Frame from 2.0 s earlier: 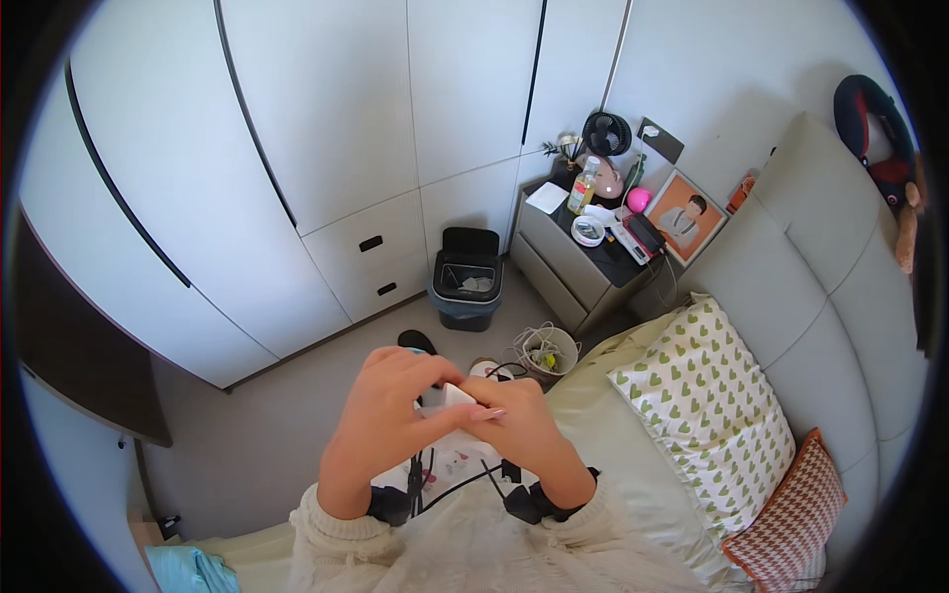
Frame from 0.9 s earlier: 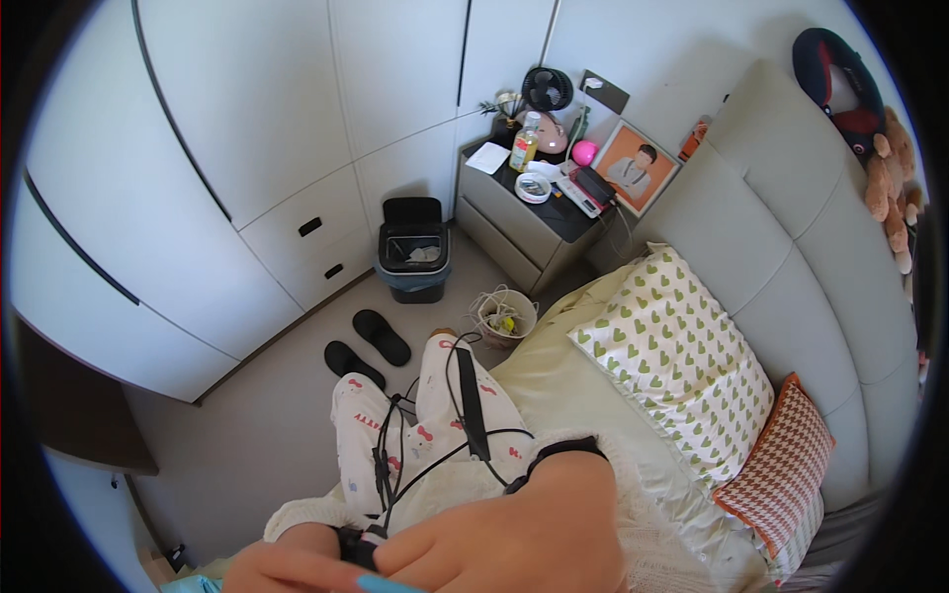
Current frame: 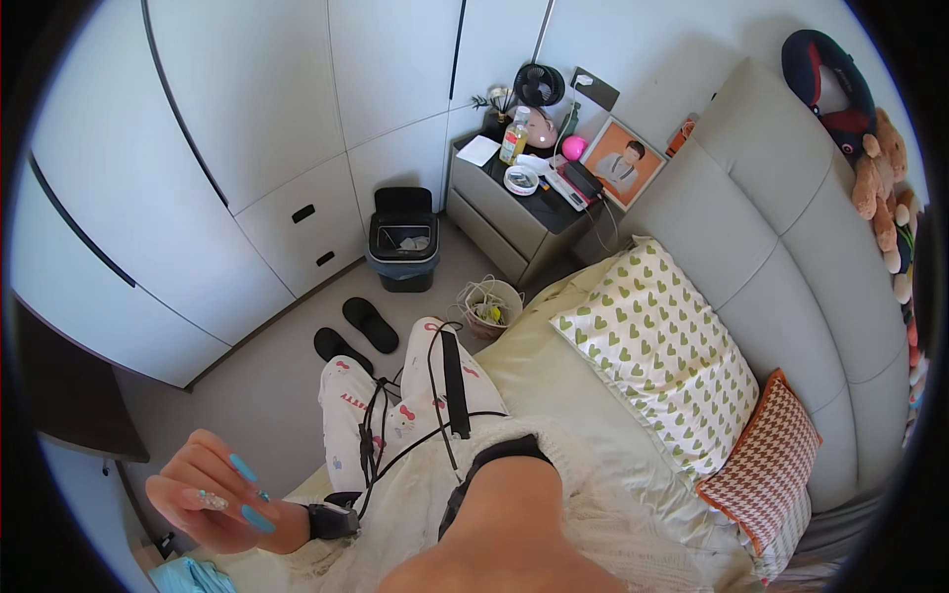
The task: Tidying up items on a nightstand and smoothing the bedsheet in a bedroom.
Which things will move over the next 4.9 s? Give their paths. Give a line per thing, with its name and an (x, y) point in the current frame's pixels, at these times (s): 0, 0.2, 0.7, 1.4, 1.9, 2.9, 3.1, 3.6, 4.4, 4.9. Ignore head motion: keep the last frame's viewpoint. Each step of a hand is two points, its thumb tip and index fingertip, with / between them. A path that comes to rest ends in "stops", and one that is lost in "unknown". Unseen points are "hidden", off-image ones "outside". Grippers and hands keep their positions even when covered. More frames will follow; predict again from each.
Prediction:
crumpled white tissue: hidden hidden hidden hidden hidden (406, 246) (413, 259) (400, 222) hidden hidden
left hand: (183, 493)/(208, 495) (194, 535)/(213, 532) outside (172, 578)/(188, 568) (180, 462)/(196, 457) (269, 215)/(279, 223) (267, 193)/(276, 199) (271, 189)/(279, 194) (487, 156)/(482, 138) (470, 169)/(482, 152)

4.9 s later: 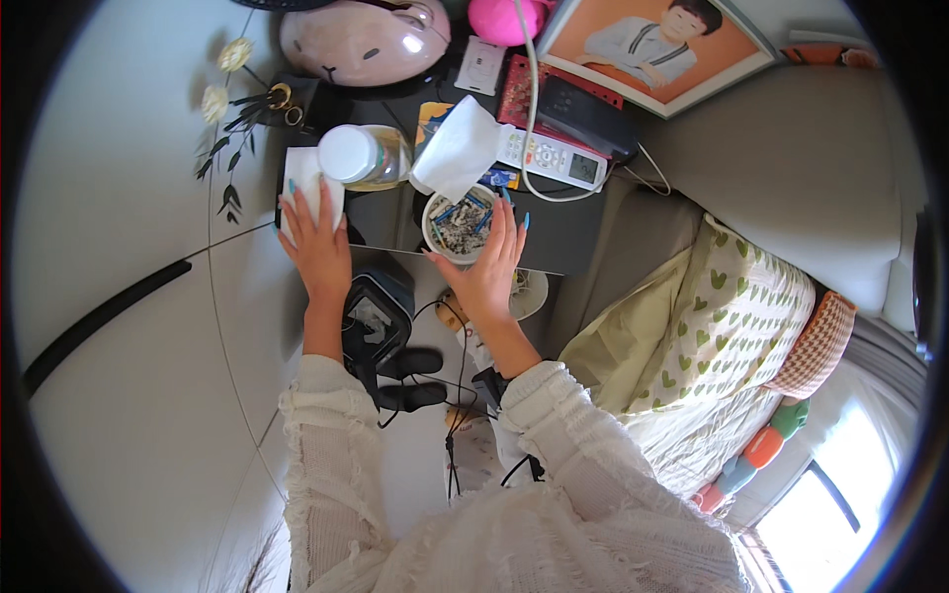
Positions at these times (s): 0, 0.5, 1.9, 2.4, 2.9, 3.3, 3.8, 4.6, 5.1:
white tissue sheet: (458, 148) (458, 148) (404, 181) (316, 206) (299, 199) stops
round white ashtray: (461, 224) (554, 230) stops
bottle of yellow drink with white cap: (365, 157) (364, 159) (334, 93) stops
blue and yellow card: (432, 123) (432, 123) (432, 123) (432, 123) (428, 141) (410, 161) (410, 161) (416, 181) (416, 187)
small blue candy stick pack: (501, 178) (501, 178) (501, 178) (501, 178) (501, 178) (505, 178) (473, 184) (411, 188) (408, 193)
left hand: (341, 223)/(326, 181) (428, 178)/(346, 145) (364, 207)/(361, 192) (304, 204)/(313, 195) (348, 202)/(314, 164) (353, 203)/(315, 163) (435, 205)/(409, 160) (418, 223)/(386, 166) (422, 223)/(396, 167)
right hand: (438, 251)/(501, 199) (523, 251)/(599, 219) (416, 226)/(387, 185) (380, 230)/(405, 160) (403, 184)/(425, 128) (442, 196)/(469, 153) (457, 214)/(452, 178) (445, 203)/(425, 173) (451, 222)/(436, 189)

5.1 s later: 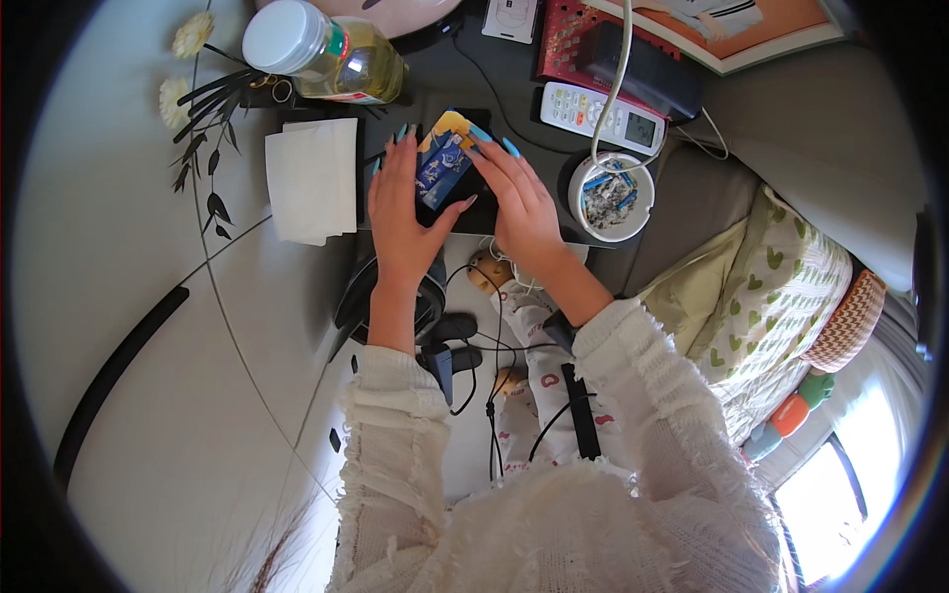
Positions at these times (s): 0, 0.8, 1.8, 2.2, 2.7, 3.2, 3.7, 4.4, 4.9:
blue and yellow card: (448, 157) (499, 47) (511, 20) stops
small blue candy stick pack: (437, 163) (488, 42) hidden hidden hidden hidden hidden hidden hidden
left hand: (456, 196)/(420, 134) (513, 72)/(472, 33) (477, 513)/(480, 495) (523, 523)/(516, 510) (558, 521)/(548, 512) (511, 561)/(514, 545) outside/(494, 580) (476, 568)/(491, 557) (476, 550)/(484, 537)
right hand: (491, 194)/(472, 158) (514, 229)/(521, 197) (503, 251)/(499, 217) (539, 507)/(532, 505) (572, 558)/(552, 551) outside outside outside/(561, 585) (407, 424)/(413, 390)

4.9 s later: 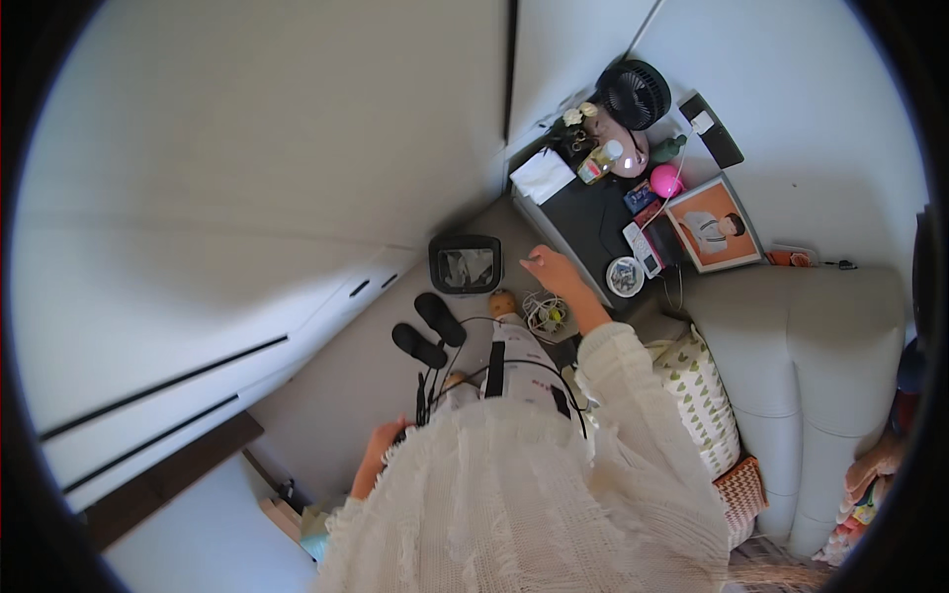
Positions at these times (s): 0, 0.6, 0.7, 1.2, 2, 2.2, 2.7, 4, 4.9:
left hand: (404, 420)/(410, 422) (421, 448)/(430, 461) (422, 448)/(431, 462) (433, 390)/(423, 384) unknown
right hand: (522, 262)/(533, 255) (513, 214)/(519, 191) (510, 213)/(518, 189) (581, 172)/(573, 164) unknown

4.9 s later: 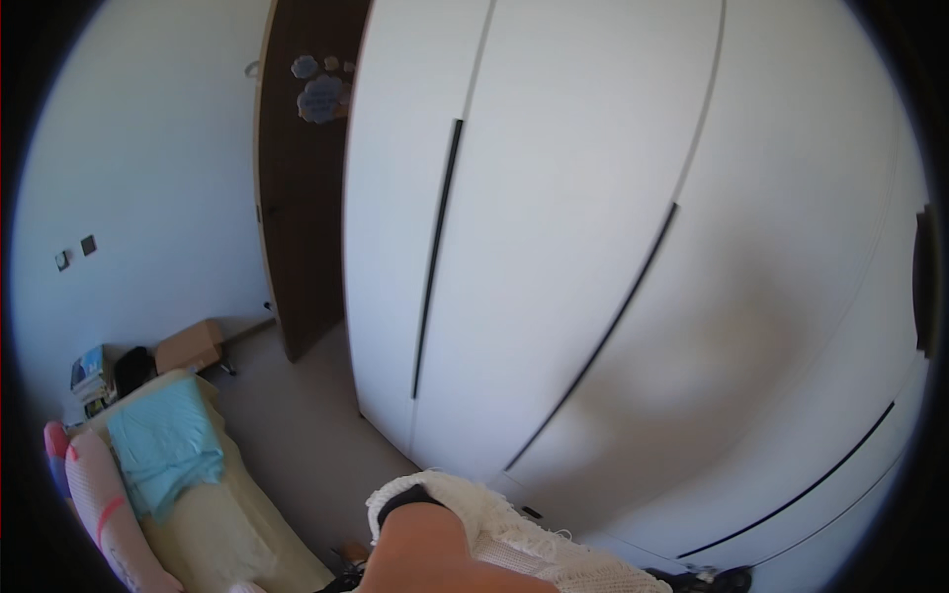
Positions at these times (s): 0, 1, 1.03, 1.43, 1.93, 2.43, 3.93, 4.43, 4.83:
white tissue sheet: hidden (171, 342) (175, 330) hidden hidden hidden hidden outside (580, 583)
left hand: outside (162, 315)/(153, 318) (162, 301)/(154, 306) (197, 195)/(202, 199) (163, 250)/(168, 260) (136, 285)/(146, 287) (492, 571)/(471, 573) (477, 527)/(460, 538) (452, 523)/(437, 531)
right hand: outside (168, 320)/(170, 315) (171, 305)/(173, 302) (240, 175)/(231, 183) (252, 168)/(223, 187) (245, 156)/(228, 173) unknown

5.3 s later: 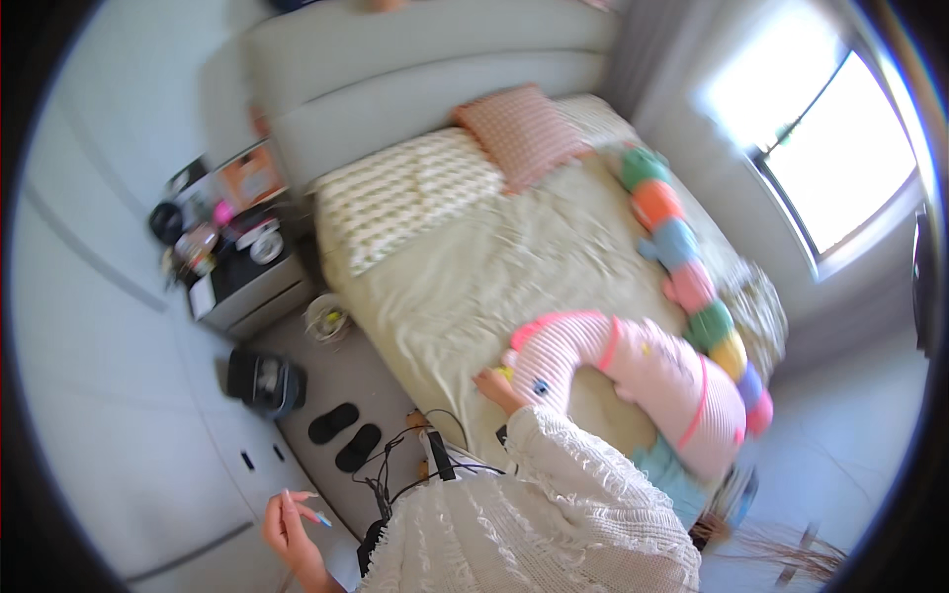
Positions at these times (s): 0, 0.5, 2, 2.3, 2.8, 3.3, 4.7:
long pink unicorn plush pillow: (649, 363) (649, 363) (636, 379) (680, 338) stops
pale green bedsheet: (497, 282) (497, 282) (497, 282) (497, 282) (497, 282) (497, 282) (520, 377)
left hand: (283, 493)/(302, 497) (597, 489)/(594, 500) (529, 330)/(530, 333) (619, 259)/(622, 253) (509, 403)/(509, 407) (536, 417)/(536, 420) (420, 390)/(412, 404)
right hand: (472, 378)/(475, 380) (598, 512)/(592, 513) (686, 432)/(680, 430) (707, 414)/(707, 406) (604, 440)/(598, 443) (602, 487)/(597, 488) (485, 496)/(486, 500)

